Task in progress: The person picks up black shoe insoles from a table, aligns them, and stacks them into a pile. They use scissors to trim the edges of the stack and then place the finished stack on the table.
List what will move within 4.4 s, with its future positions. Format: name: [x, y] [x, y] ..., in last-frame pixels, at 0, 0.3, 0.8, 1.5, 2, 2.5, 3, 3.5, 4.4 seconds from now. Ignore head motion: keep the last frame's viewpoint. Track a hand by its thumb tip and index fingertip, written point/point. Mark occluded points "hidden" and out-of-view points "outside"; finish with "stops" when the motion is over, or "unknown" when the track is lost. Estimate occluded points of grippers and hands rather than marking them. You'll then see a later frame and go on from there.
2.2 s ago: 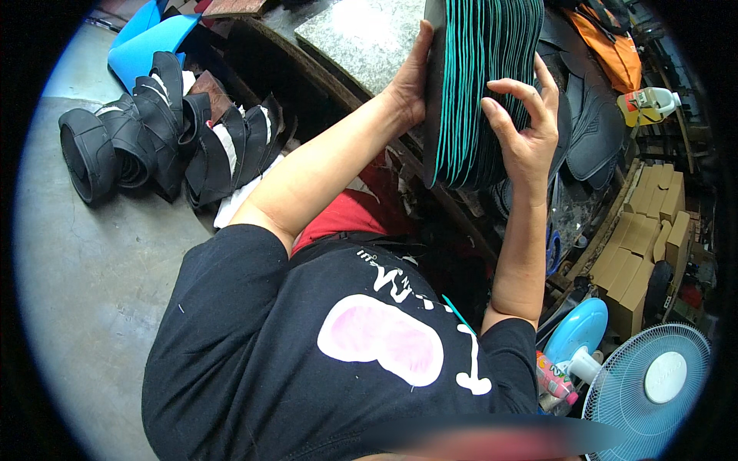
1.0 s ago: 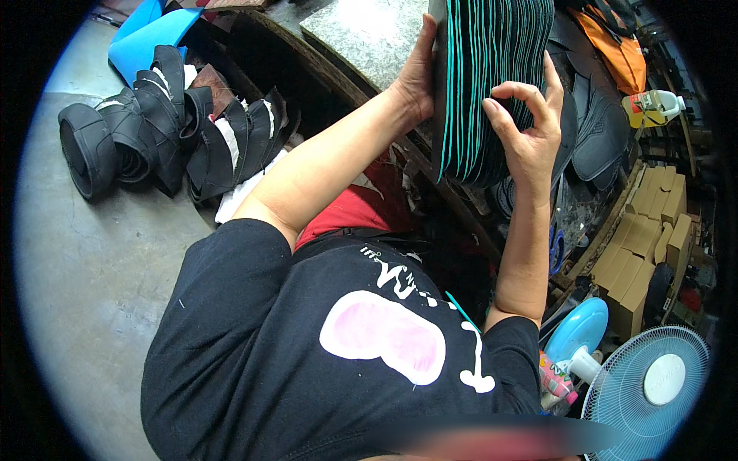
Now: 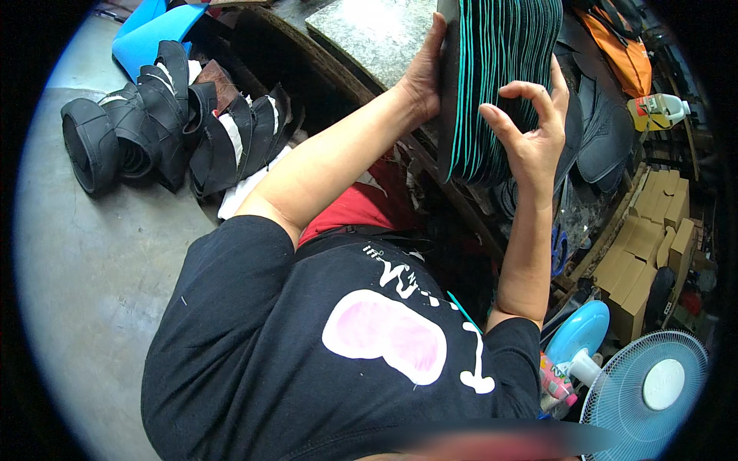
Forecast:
thick stack of black insoles with teal edges: [499, 78] [500, 77] [501, 80] [496, 69] [457, 46] [456, 56] [447, 48] stops
left hand: [433, 15]/[491, 33] [434, 16]/[491, 33] [440, 16]/[494, 33] [457, 29]/[494, 49] [455, 56]/outside [445, 71]/[490, 11] [443, 78]/[485, 13] stops
right hand: [479, 108]/[502, 93] [477, 108]/[502, 94] [475, 110]/[505, 94] [471, 140]/[540, 70] [506, 117]/[503, 35] [582, 106]/[572, 87] [522, 76]/[524, 42] [544, 75]/[533, 44] [543, 103]/[544, 95]

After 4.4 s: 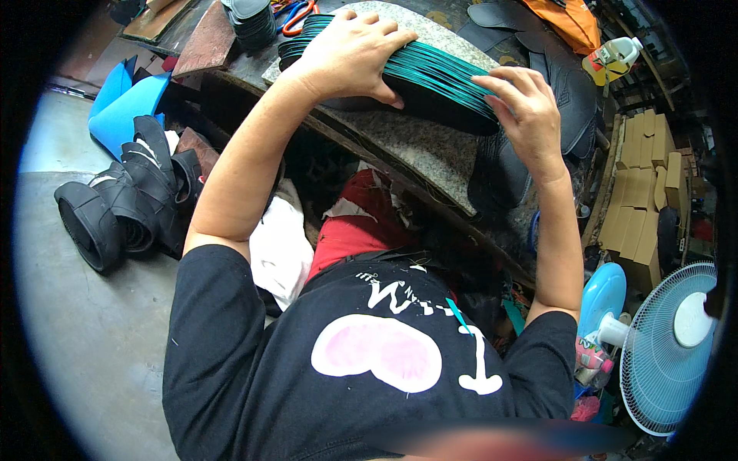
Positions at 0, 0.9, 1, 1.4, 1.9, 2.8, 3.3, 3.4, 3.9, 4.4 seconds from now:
thick stack of black insoles with teal edges: [394, 74] [402, 77] [402, 76] [405, 70] [413, 58] [412, 59] [412, 59] [413, 59] [414, 61] [415, 70]
blue-handled scissors: [534, 225] [534, 225] [550, 204] [551, 206] [583, 164] [562, 124] [557, 145] [557, 148] [550, 136] [558, 196]
left hand: [396, 99]/[413, 30] [395, 91]/[419, 31] [394, 91]/[419, 30] [408, 75]/[419, 18] [409, 53]/[413, 17] [409, 52]/[412, 18] [406, 54]/[410, 17] [405, 55]/[411, 16] [406, 56]/[411, 15] [405, 70]/[415, 17]
right hand: [495, 94]/[493, 86] [546, 211]/[560, 209] [539, 227]/[558, 219] [545, 234]/[556, 225] [556, 192]/[581, 183] [538, 148]/[563, 145] [547, 156]/[535, 165] [559, 157]/[530, 172] [535, 139]/[528, 160] [548, 214]/[562, 218]

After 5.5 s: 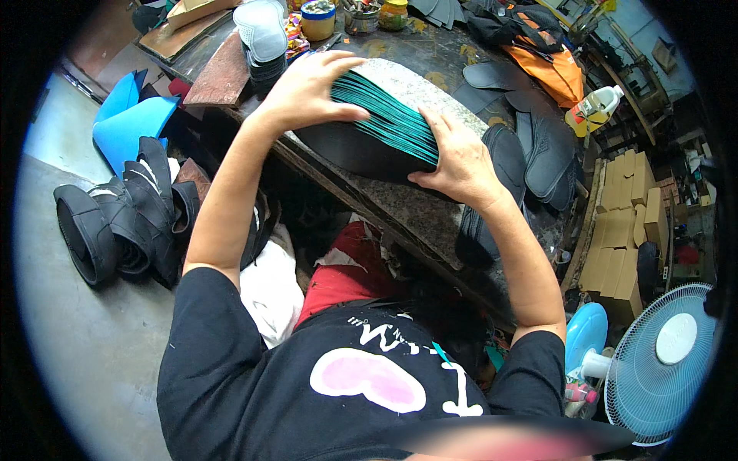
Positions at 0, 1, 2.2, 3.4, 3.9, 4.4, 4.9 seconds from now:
thick stack of black insoles with teal edges: [371, 129] [387, 92] [218, 66] [220, 54] [214, 68] [209, 63] [205, 67]
blue-handled scissors: hidden hidden [529, 255] [529, 255] [533, 253] [558, 207] [260, 126]
left hand: [366, 119]/[367, 61] [401, 162]/[369, 121] [223, 61]/[218, 60] [238, 66]/[235, 66] [239, 81]/[225, 63] [235, 83]/[227, 62] [233, 77]/[226, 63]
right hand: [418, 178]/[424, 103] [415, 133]/[423, 85] [390, 216]/[390, 158] [537, 260]/[543, 246] [531, 280]/[544, 265] [552, 241]/[552, 221] [265, 122]/[273, 149]

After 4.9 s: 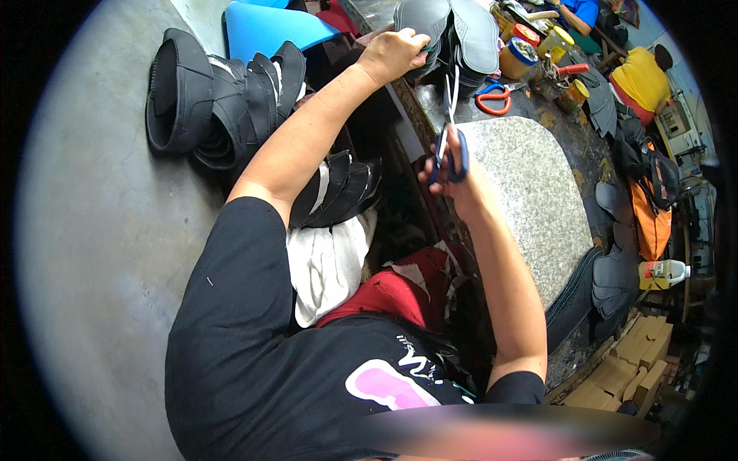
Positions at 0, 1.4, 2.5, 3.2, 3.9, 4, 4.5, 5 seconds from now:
thick stack of black insoles with teal edges: [420, 29] [419, 31] [420, 31] [446, 47] stops
blue-handled scissors: [450, 127] [428, 102] [517, 192] [560, 370] [575, 376] [575, 376] [562, 370] [570, 386]
thin stack of black insoles: [572, 297] [572, 297] [572, 297] [572, 297] [536, 304] [529, 293] [532, 277] [542, 289]
left hand: [426, 55]/[427, 38] [427, 55]/[427, 40] [425, 64]/[424, 40] [548, 267]/[558, 244] [542, 303]/[545, 295] [534, 292]/[543, 279] [529, 303]/[560, 258] [516, 301]/[563, 293]
right hand: [453, 125]/[433, 150] [414, 110]/[425, 133] [500, 208]/[496, 209] [558, 368]/[564, 371] [523, 356]/[537, 345] [540, 370]/[549, 365] [533, 384]/[547, 383] [549, 393]/[546, 383]

